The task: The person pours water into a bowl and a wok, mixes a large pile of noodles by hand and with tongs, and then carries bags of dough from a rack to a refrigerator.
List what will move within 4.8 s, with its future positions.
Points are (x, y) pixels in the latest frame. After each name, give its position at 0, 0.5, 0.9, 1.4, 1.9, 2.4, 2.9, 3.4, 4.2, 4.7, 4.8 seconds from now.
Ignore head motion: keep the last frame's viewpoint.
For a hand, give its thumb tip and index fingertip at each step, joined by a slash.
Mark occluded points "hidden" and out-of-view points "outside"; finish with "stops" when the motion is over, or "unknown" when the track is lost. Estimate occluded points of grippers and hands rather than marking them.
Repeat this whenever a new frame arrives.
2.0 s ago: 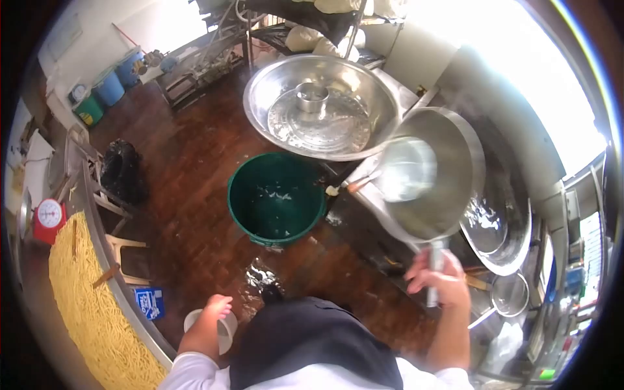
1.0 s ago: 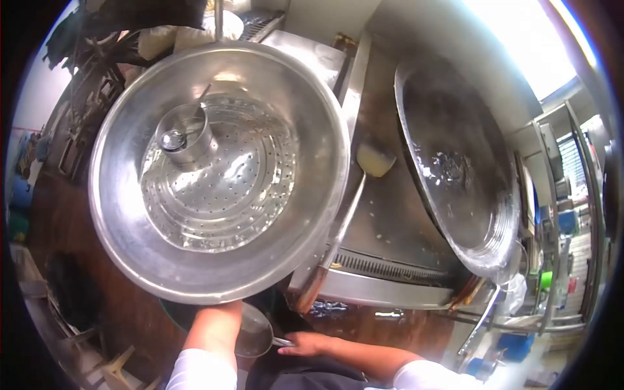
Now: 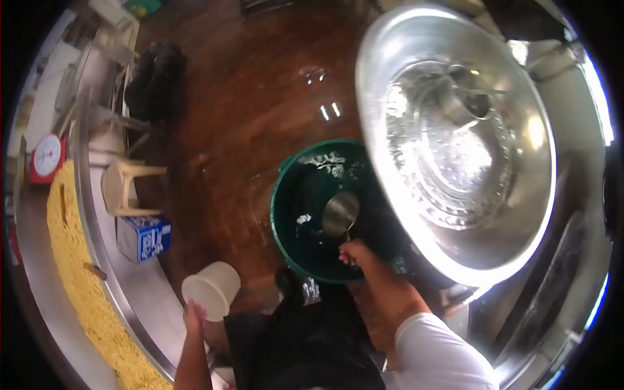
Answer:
steel water dipper with handle: (341, 214) (310, 196) (312, 266) (565, 332) (596, 262) (583, 281) (563, 319) (563, 321) (541, 360) (310, 344) (317, 318)
long metal spatula with wooden grip: (492, 276) (492, 276) (492, 276) (492, 276) (519, 277) (508, 281) (440, 319) (483, 312) (479, 322) stops
left hand: (195, 299)/(201, 305) (249, 363)/(253, 362) (230, 320)/(228, 321) (420, 348)/(426, 337) (480, 325)/(492, 313) (460, 333)/(474, 322) (441, 333)/(453, 322) (431, 351)/(440, 340) (431, 368)/(434, 354) (244, 342)/(238, 336) (232, 348)/(230, 347)
right hand: (339, 245)/(340, 249) (314, 226)/(318, 228) (340, 336)/(343, 321) outside/(495, 384) (564, 310)/(562, 297) (545, 336)/(544, 323) (518, 377)/(516, 368) (516, 377)/(515, 370) outside (318, 372)/(320, 368) (321, 347)/(323, 346)

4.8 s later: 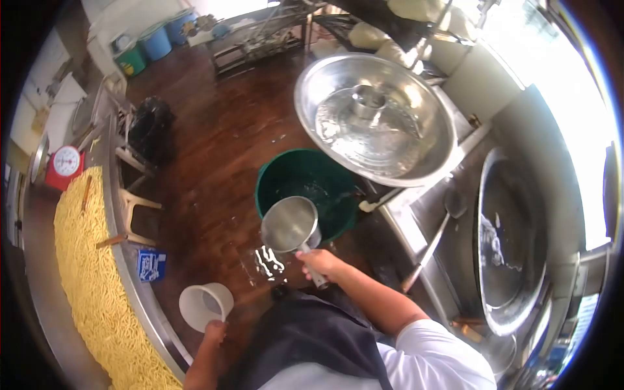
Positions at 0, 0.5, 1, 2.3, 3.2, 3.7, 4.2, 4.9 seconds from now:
steel water dipper with handle: (291, 225) (309, 210) (285, 203) (508, 175) (533, 335) (525, 367) outside (507, 369)
long metal spatula with wooden grip: (435, 241) (435, 241) (435, 241) (435, 241) (445, 244) (433, 289) (493, 369) (478, 372)
left hand: (228, 321)/(227, 324) (250, 343)/(254, 345) (254, 337)/(258, 341) (427, 224)/(426, 197) (418, 258)/(418, 251) (383, 326)/(387, 312) (466, 370)/(472, 361) (446, 360)/(445, 355)
right hand: (298, 251)/(301, 259) (309, 229)/(311, 231) (294, 228)/(299, 228) (499, 221)/(500, 218) (508, 361)/(507, 362) (497, 389)/(505, 386) outside outside/(480, 388)

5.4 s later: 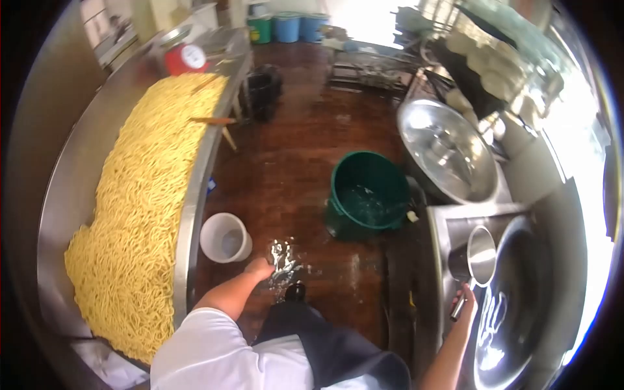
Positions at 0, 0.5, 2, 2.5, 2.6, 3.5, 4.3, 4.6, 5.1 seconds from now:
steel water dipper with handle: (474, 257) (469, 237) hidden hidden hidden hidden hidden hidden hidden
reddish-brown wooden stick: (213, 121) (213, 121) (204, 115) (214, 94) (214, 93) (186, 111) (201, 110) (185, 98) (168, 76)
yellow-brown bamboo stick with dark bands: (204, 84) (204, 84) (200, 71) (206, 78) (206, 76) (176, 99) (188, 100) (172, 85) (149, 68)
left hand: (277, 267)/(269, 269) (281, 271)/(274, 275) (197, 114)/(206, 110) (214, 87)/(222, 90) (214, 85)/(222, 88) (145, 185)/(139, 191) (118, 155)/(110, 164) (119, 179)/(107, 187) (117, 168)/(116, 177)
right hand: (468, 284)/(464, 285) (462, 252)/(459, 255) (210, 74)/(205, 69) (212, 83)/(215, 86) (214, 79)/(216, 84) (202, 88)/(197, 95) (213, 89)/(211, 96) (200, 71)/(196, 81) (196, 32)/(184, 37)

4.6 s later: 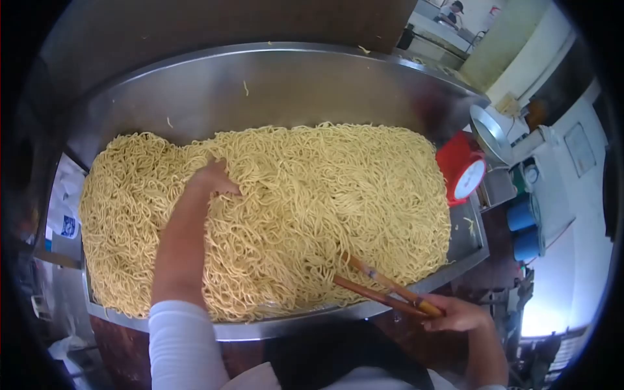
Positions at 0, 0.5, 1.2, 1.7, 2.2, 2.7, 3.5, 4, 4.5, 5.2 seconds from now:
reddish-brown wooden stick: (380, 297) (410, 288) (343, 211) (365, 258) (403, 284) (387, 287) (420, 227) (328, 214) (351, 231) (455, 267)
yellow-brown bamboo stick with dark bands: (395, 287) (417, 275) (349, 208) (366, 251) (413, 280) (393, 282) (432, 219) (330, 208) (353, 220) (459, 260)
left hand: (234, 188)/(223, 161) (241, 186)/(234, 181) (243, 156)/(238, 130) (263, 214)/(253, 201) (283, 142)/(274, 127) (238, 240)/(224, 214) (256, 176)/(259, 175) (236, 159)/(223, 126) (225, 233)/(225, 217) (352, 231)/(348, 196)
right hand: (426, 324)/(414, 304) (497, 339)/(493, 313) (375, 232)/(363, 211) (419, 309)/(413, 282) (460, 332)/(458, 308) (455, 314)/(446, 291) (511, 279)/(506, 259) (369, 233)/(350, 212) (405, 248)/(392, 228) (503, 293)/(496, 278)

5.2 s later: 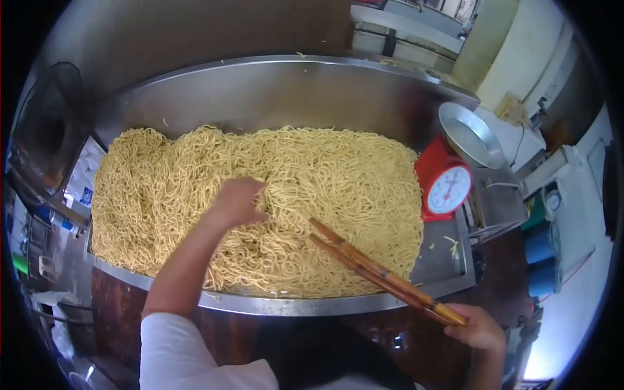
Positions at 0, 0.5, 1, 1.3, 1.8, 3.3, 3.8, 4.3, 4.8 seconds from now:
reddish-brown wooden stick: (378, 280) (343, 238) (356, 233) (412, 243) (390, 253) (323, 203) (447, 271) (404, 182) (434, 191)
yellow-brown bamboo stick with dark bands: (386, 273) (350, 231) (360, 221) (419, 234) (387, 241) (328, 202) (449, 268) (406, 180) (435, 187)
left hand: (259, 213)/(261, 182) (281, 198)/(283, 177) (301, 148)/(291, 138) (318, 187)/(310, 175) (353, 152)/(353, 132) (278, 231)/(268, 198) (341, 251)/(342, 244) (308, 170)/(299, 150) (377, 229)/(373, 212)
right hand: (446, 332)/(440, 308) (357, 259)/(356, 252) (388, 261)/(383, 239) (474, 294)/(471, 269) (417, 288)/(414, 267) (357, 222)/(349, 211) (509, 315)/(506, 293) (435, 208)/(426, 198) (471, 215)/(460, 204)

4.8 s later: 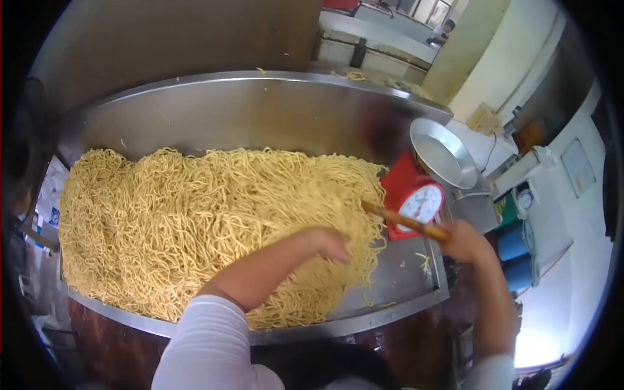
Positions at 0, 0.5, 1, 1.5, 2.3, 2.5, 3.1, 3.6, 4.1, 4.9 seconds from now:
reddish-brown wooden stick: (405, 222) (412, 238) (329, 241) (436, 287) (347, 287) (351, 291) (351, 291) (351, 291) (351, 291) hidden
yellow-brown bamboo stick with dark bands: (407, 220) (413, 235) (331, 239) (438, 285) (350, 283) (350, 296) (350, 296) (350, 296) hidden hidden
left hand: (345, 259)/(340, 238) (271, 194)/(266, 187) (230, 213)/(222, 182) (316, 229)/(323, 214) (249, 349)/(231, 330) (257, 349)/(243, 329) (243, 342)/(233, 323) outside outside outside
right hand: (444, 243)/(432, 231) (498, 303)/(488, 276) (369, 269)/(359, 247) (479, 336)/(476, 317) (371, 300)/(371, 290) (378, 294)/(382, 282) (336, 325)/(337, 313) (326, 345)/(319, 339) (311, 386)/(302, 383) outside/(230, 388)

